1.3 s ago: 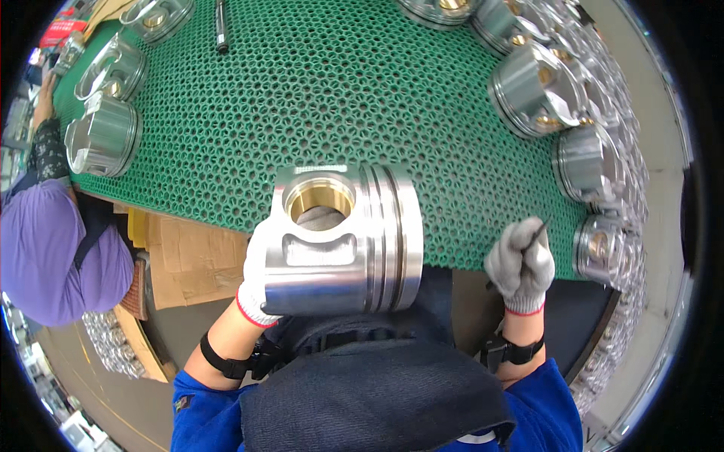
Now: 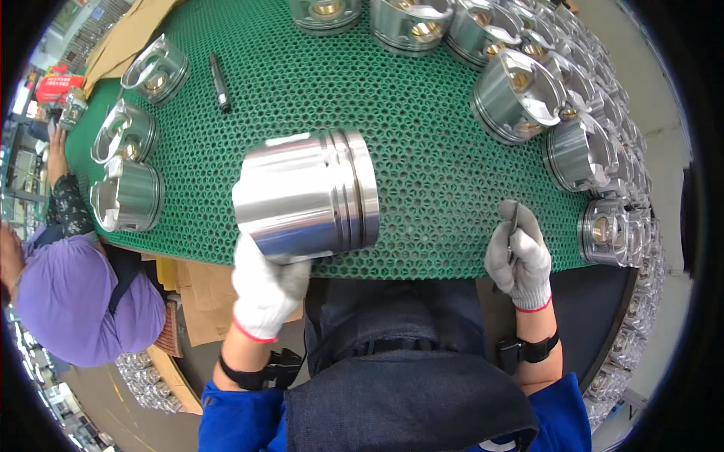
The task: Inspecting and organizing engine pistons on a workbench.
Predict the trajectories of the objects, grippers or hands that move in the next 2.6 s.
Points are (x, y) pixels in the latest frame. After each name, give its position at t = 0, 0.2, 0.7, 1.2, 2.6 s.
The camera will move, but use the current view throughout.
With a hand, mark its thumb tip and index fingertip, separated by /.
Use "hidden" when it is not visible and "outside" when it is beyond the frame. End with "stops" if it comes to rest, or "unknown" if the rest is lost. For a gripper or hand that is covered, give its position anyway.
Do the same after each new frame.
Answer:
shiny aluminum engine piston: (307, 195) (344, 218) (440, 247) (454, 231) (391, 206)
thin metal deburring tool: (511, 229) (511, 233) (502, 262) (486, 242) hidden
left hand: (312, 245)/(304, 223) (339, 251)/(358, 223) (450, 246)/(477, 206) (468, 214)/(489, 173) (351, 249)/(294, 183)
right hand: (523, 229)/(498, 200) (518, 238)/(493, 209) (508, 266)/(484, 267) (486, 259)/(483, 252) (500, 315)/(482, 318)

